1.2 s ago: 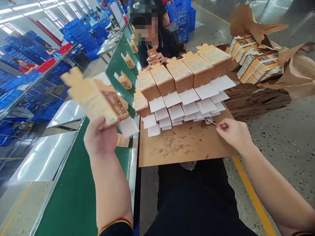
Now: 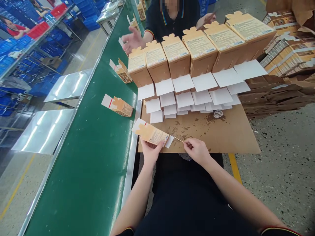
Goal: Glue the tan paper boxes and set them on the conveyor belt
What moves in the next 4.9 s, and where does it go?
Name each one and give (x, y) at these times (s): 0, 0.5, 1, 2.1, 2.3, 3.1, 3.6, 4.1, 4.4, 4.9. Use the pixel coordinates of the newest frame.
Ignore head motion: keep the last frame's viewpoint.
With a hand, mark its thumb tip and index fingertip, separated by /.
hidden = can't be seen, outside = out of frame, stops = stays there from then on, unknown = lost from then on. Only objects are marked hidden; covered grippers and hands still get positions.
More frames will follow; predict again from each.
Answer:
cotton glue swab: (179, 140) (189, 141) (201, 133) (220, 127) (225, 120) (206, 124) (173, 147) (184, 140) (187, 140) (191, 140)
tan paper box: (152, 134) (160, 139) (109, 139) (115, 96) stops
tan paper box: (139, 68) (139, 68) (139, 68) (125, 65) (92, 78) (142, 132) (145, 134) (156, 139) (158, 139) (112, 141)
left hand: (164, 140)/(149, 133) (169, 143)/(156, 137) (127, 138)/(110, 140) (125, 67)/(125, 68) (111, 94)/(110, 83) (152, 138)/(145, 133) (155, 138)/(146, 132) (166, 144)/(154, 137) (167, 145)/(155, 138) (131, 137)/(115, 136)
right hand: (185, 144)/(185, 148) (193, 144)/(193, 149) (204, 138)/(204, 141) (225, 131)/(224, 134) (229, 124)/(229, 128) (211, 130)/(210, 131) (178, 148)/(179, 154) (188, 144)/(188, 148) (192, 144)/(192, 149) (195, 143)/(195, 147)

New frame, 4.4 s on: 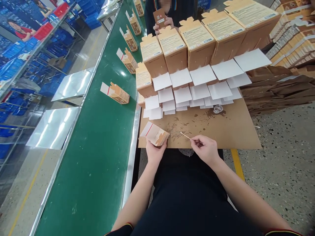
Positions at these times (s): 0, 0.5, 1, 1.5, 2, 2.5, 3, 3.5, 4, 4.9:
cotton glue swab: (186, 136) (191, 136) (188, 135) (186, 136) (217, 133) (222, 125) (223, 110) (180, 141) (178, 142) (190, 137)
tan paper box: (157, 135) (111, 136) (107, 136) (109, 126) (111, 68) stops
tan paper box: (141, 100) (141, 100) (141, 100) (141, 100) (141, 100) (120, 93) (145, 133) (150, 129) (152, 130) (162, 134)
left hand: (167, 141)/(155, 134) (132, 133)/(117, 132) (126, 136)/(111, 134) (125, 127)/(113, 125) (121, 106)/(118, 103) (127, 96)/(129, 98) (157, 139)/(148, 127) (160, 135)/(151, 128) (162, 136)/(152, 129) (172, 141)/(158, 135)
right hand: (191, 140)/(191, 145) (194, 139)/(195, 143) (192, 138)/(194, 141) (190, 139)/(191, 142) (222, 139)/(223, 140) (227, 131)/(227, 133) (228, 112)/(227, 115) (187, 144)/(186, 148) (183, 145)/(183, 149) (196, 141)/(195, 146)

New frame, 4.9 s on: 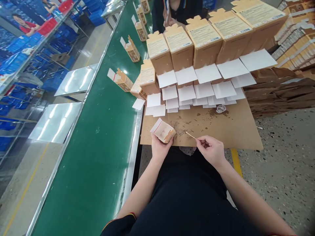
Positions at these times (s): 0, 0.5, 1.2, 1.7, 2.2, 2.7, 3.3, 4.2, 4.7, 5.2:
cotton glue swab: (191, 136) (194, 130) (208, 127) (228, 113) (227, 108) (170, 143) (182, 135) (192, 133) (212, 127) (220, 121)
tan paper box: (163, 131) (107, 127) (119, 60) stops
tan paper box: (138, 88) (138, 88) (140, 86) (122, 129) (147, 127) (148, 126) (153, 131) (112, 130) (96, 119) (96, 119)
left hand: (173, 139)/(160, 132) (124, 126)/(108, 128) (143, 84)/(141, 88) (132, 134)/(128, 122) (159, 133)/(151, 126) (159, 132)/(152, 126) (164, 136)/(153, 130) (133, 130)/(116, 129) (111, 129)/(96, 128) (144, 86)/(148, 90)
right hand: (197, 140)/(196, 144) (197, 132)/(198, 137) (212, 132)/(212, 134) (228, 116)/(232, 121) (230, 113)/(231, 116) (176, 145)/(176, 150) (186, 138)/(186, 143) (195, 135)/(196, 140) (214, 130)/(215, 133) (224, 127)/(223, 128)

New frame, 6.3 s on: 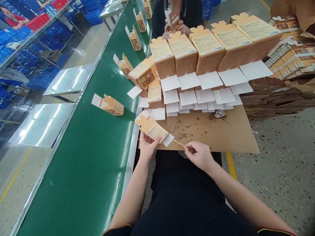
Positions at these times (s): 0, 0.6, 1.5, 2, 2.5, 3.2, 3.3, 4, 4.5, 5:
cotton glue swab: (180, 144) (179, 140) (195, 139) (203, 130) (213, 129) (225, 116) (222, 114) (173, 147) (183, 138) (189, 143)
tan paper box: (152, 128) (157, 132) (156, 135) (120, 70) (120, 70) (120, 70) (120, 70) (120, 70) (120, 70) hidden
tan paper box: hidden hidden (138, 73) (138, 73) (138, 73) (142, 132) (147, 130) (151, 129) (156, 132) (159, 136)
left hand: (161, 136)/(151, 128) (166, 141)/(152, 132) (163, 141)/(153, 135) (110, 141)/(92, 145) (130, 67)/(128, 72) (150, 138)/(143, 127) (154, 137)/(147, 127) (159, 135)/(151, 128) (165, 140)/(153, 131) (169, 142)/(154, 136)
right hand: (188, 146)/(186, 150) (185, 145)/(184, 149) (200, 143)/(201, 147) (206, 135)/(208, 138) (215, 135)/(216, 137) (229, 119)/(229, 121) (226, 118)/(226, 121) (178, 149)/(178, 155) (188, 142)/(187, 147) (194, 146)/(193, 150)

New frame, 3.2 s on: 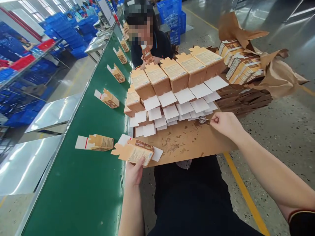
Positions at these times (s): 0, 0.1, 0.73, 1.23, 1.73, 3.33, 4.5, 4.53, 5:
cotton glue swab: (208, 120) (206, 119) (169, 160) (177, 149) (183, 152) (208, 122) (170, 159) (171, 158) (179, 149)
tan paper box: (135, 151) (140, 149) (143, 146) (149, 148) (153, 151) (101, 131) stops
tan paper box: hidden hidden hidden hidden (123, 75) hidden (142, 145) (142, 145) (150, 151)
left hand: (144, 156)/(136, 146) (148, 154)/(140, 145) (153, 150)/(145, 145) (159, 154)/(147, 148) (165, 156)/(149, 152) unknown
right hand: (212, 122)/(212, 124) (210, 122)/(210, 124) (174, 161)/(175, 167) (182, 152)/(182, 156) (188, 154)/(189, 159) (210, 123)/(215, 128) (175, 160)/(177, 166) (175, 159)/(178, 165) (184, 151)/(184, 156)

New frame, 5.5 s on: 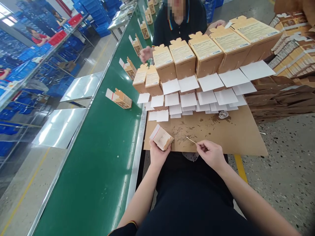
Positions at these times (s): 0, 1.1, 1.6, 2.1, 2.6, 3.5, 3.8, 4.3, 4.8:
cotton glue swab: (192, 141) (218, 132) (228, 117) (188, 141) (180, 147) (193, 141) (199, 138) (211, 130) (227, 124)
tan paper box: (162, 138) (109, 116) (109, 116) (109, 116) (109, 116) (109, 116) (109, 116) (109, 116) hidden
tan paper box: (141, 79) hidden (137, 127) (154, 132) (157, 132) (165, 138) (114, 134) (106, 113) (106, 113)
right hand: (197, 145)/(197, 150) (223, 136)/(222, 139) (225, 119)/(231, 123) (196, 145)/(195, 148) (185, 149)/(185, 155) (198, 144)/(198, 149) (204, 141)/(204, 146) (216, 134)/(215, 138) (232, 130)/(230, 132)

